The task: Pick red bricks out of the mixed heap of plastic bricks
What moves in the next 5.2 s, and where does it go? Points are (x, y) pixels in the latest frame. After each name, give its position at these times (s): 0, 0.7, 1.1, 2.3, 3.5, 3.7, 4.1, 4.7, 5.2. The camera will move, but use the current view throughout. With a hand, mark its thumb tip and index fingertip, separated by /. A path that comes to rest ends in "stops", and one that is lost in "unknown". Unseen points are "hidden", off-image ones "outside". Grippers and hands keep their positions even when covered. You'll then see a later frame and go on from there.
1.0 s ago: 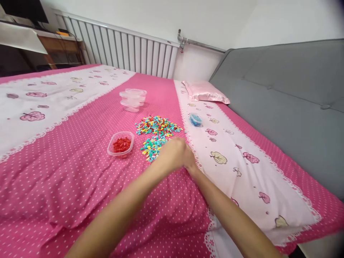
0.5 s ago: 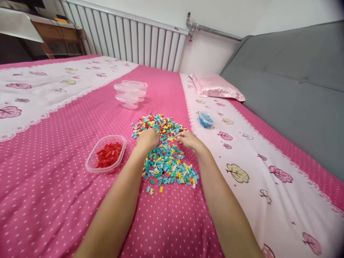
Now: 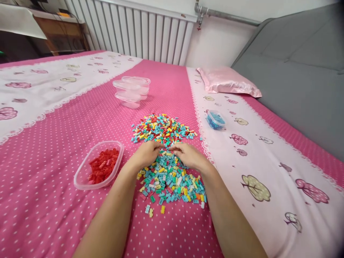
handful of red bricks: hidden hidden hidden (161, 145) (153, 144) stops
left hand: (159, 149)/(166, 149) (157, 145)/(164, 145) (158, 149)/(165, 152) (158, 135)/(166, 135) (149, 135)/(157, 132) stops
right hand: (174, 152)/(167, 150) (179, 144)/(173, 143) (168, 148)/(168, 146) (183, 133)/(178, 128) (176, 145)/(163, 141) (180, 142)/(169, 143) (178, 145)/(167, 144) (187, 141)/(174, 141) (186, 141)/(173, 140)

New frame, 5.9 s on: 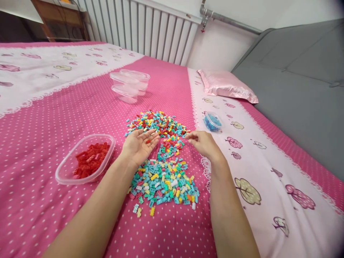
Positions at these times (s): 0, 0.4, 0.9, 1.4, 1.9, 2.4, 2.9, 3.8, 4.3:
handful of red bricks: (147, 141) (148, 141) (148, 141) (159, 146) (153, 143) stops
left hand: (145, 131)/(152, 129) (145, 131)/(153, 129) (145, 131)/(153, 130) (154, 131)/(167, 135) (149, 132)/(159, 132) stops
right hand: (190, 140)/(184, 138) (184, 148)/(181, 146) (191, 145)/(188, 144) (173, 136)/(170, 133) (184, 145)/(180, 143) (182, 151)/(177, 149) (183, 144)/(181, 142) (181, 137)/(174, 133) (183, 145)/(180, 142)

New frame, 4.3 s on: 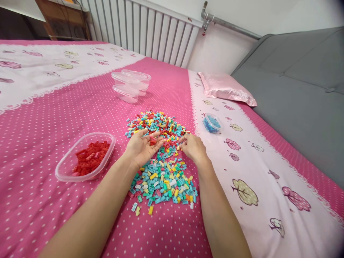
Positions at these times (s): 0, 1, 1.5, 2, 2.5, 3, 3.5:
right hand: (182, 145)/(179, 142) (178, 144)/(174, 140) (173, 136)/(171, 130) (177, 136)/(171, 129) (176, 147)/(169, 144) (174, 142)/(171, 140) (172, 131)/(169, 128)

